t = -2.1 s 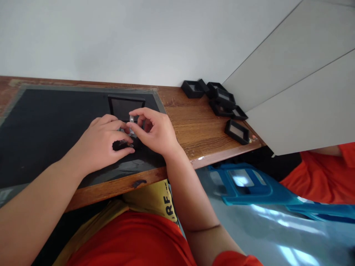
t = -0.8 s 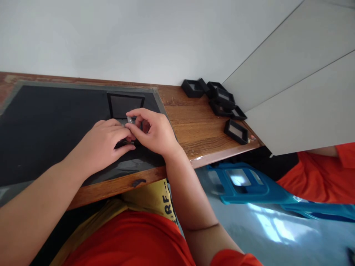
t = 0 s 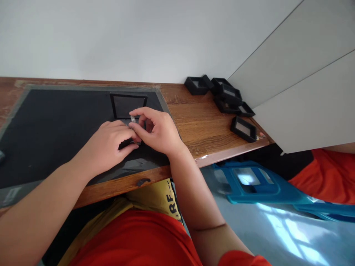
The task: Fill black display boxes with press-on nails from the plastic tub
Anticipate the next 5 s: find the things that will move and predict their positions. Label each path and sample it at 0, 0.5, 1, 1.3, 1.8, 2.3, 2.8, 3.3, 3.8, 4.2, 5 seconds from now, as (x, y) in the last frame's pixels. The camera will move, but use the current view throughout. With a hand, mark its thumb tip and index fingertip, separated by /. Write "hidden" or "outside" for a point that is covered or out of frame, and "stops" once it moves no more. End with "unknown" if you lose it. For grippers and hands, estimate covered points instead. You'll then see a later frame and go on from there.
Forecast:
silver jeweled press-on nail: (133, 119) (135, 116) (135, 117) (135, 117) (138, 113) (131, 131) (133, 136) (135, 136) (135, 137) (135, 137) (132, 130)
left hand: (136, 142)/(134, 143) (133, 138)/(133, 138) (135, 142)/(135, 138) (137, 145)/(138, 140) (123, 124)/(126, 126) (118, 119)/(120, 116) (121, 125)/(125, 120) (121, 123)/(124, 121) (122, 124)/(123, 121) (122, 123)/(123, 119) (126, 126)/(125, 120)
right hand: (130, 124)/(129, 117) (131, 121)/(132, 114) (131, 121)/(132, 114) (132, 121)/(131, 114) (136, 119)/(134, 111) (130, 136)/(129, 131) (133, 140)/(133, 135) (134, 140)/(134, 135) (137, 139)/(135, 136) (138, 139)/(134, 135) (131, 134)/(131, 128)

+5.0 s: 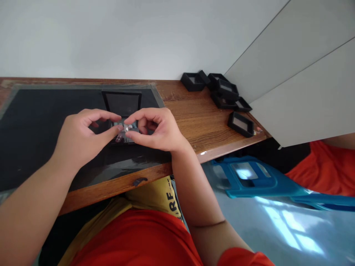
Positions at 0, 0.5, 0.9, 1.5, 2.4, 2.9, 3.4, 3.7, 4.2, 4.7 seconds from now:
silver jeweled press-on nail: (126, 128) (129, 126) (129, 126) (125, 122) (125, 122) (125, 120) (125, 121) (124, 120) (129, 124) (129, 131)
left hand: (121, 124)/(119, 118) (123, 128)/(128, 125) (127, 128)/(129, 126) (125, 126)/(127, 125) (123, 123)/(123, 119) (125, 125)/(125, 118) (123, 122)/(123, 121) (122, 124)/(121, 122) (120, 122)/(119, 129) (117, 127)/(118, 126)
right hand: (125, 132)/(126, 126) (126, 130)/(127, 122) (125, 130)/(126, 123) (126, 126)/(127, 119) (130, 123)/(121, 115) (130, 118)/(124, 114) (129, 119)/(124, 115) (128, 118)/(121, 116) (122, 126)/(116, 117) (130, 135)/(124, 130)

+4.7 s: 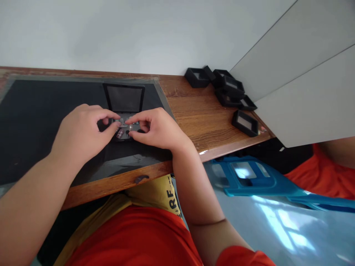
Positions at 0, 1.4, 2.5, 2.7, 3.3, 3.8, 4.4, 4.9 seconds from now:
amber press-on nail: (123, 125) hidden (127, 127) (127, 129) (127, 134) stops
left hand: (118, 122)/(120, 121) (129, 122)/(128, 120) (123, 124)/(126, 127) (126, 131)/(128, 134) (119, 129)/(121, 126) (119, 128)/(124, 124) (109, 123)/(117, 121) (110, 124)/(117, 123)
right hand: (132, 131)/(126, 126) (132, 118)/(129, 121) (131, 133)/(132, 131) (132, 133)/(134, 130) (132, 133)/(134, 131) (131, 133)/(134, 129) (133, 135)/(134, 131) (131, 135)/(127, 133)

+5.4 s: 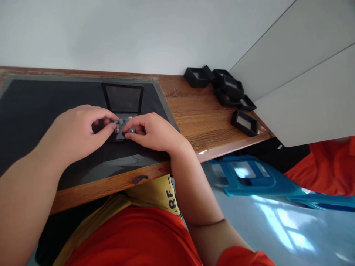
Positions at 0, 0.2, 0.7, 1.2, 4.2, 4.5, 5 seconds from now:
left hand: (110, 123)/(116, 122) (109, 120)/(114, 121) (97, 103)/(100, 102) (93, 103)/(94, 97) unknown
right hand: (129, 134)/(124, 134) (130, 133)/(125, 133) (130, 133)/(130, 132) (136, 128)/(133, 128) (126, 117)/(134, 124) (126, 120)/(132, 123) (124, 126)/(125, 119)

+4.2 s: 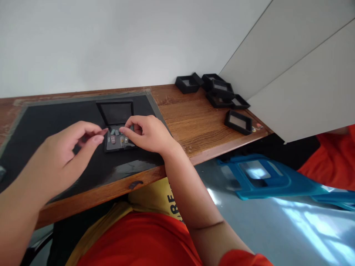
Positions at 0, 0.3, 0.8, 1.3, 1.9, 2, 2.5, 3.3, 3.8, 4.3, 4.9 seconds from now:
right hand: (119, 129)/(127, 133) (119, 131)/(125, 133) (116, 136)/(118, 130) (120, 136)/(119, 137) (121, 135)/(119, 136) (121, 135)/(119, 136) (123, 136)/(120, 138) (124, 136)/(121, 138) (125, 136)/(121, 137) (122, 138)/(120, 139) (119, 139)/(109, 127)

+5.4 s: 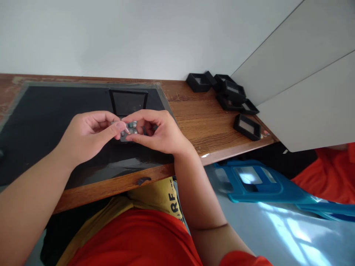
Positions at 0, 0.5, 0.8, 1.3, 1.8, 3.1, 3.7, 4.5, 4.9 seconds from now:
black hinged display box: (129, 116) (129, 116) (129, 116) (129, 116) (129, 116) (129, 116) (129, 121) (122, 131) (124, 130)
long pink press-on nail: (126, 129) (125, 127) (125, 130) (143, 122) (140, 134) (140, 134) hidden hidden hidden
left hand: (127, 126)/(121, 132) (125, 122)/(121, 128) (127, 125)/(120, 132) (107, 100)/(108, 115) (100, 105)/(99, 113) (97, 121)/(100, 112) (126, 144)/(115, 116) unknown
right hand: (126, 137)/(121, 122) (129, 135)/(123, 118) (128, 137)/(122, 123) (143, 129)/(143, 121) (143, 140)/(142, 132) (141, 109)/(149, 116) (152, 80)/(144, 102) (127, 135)/(141, 131) (128, 143)/(140, 132)

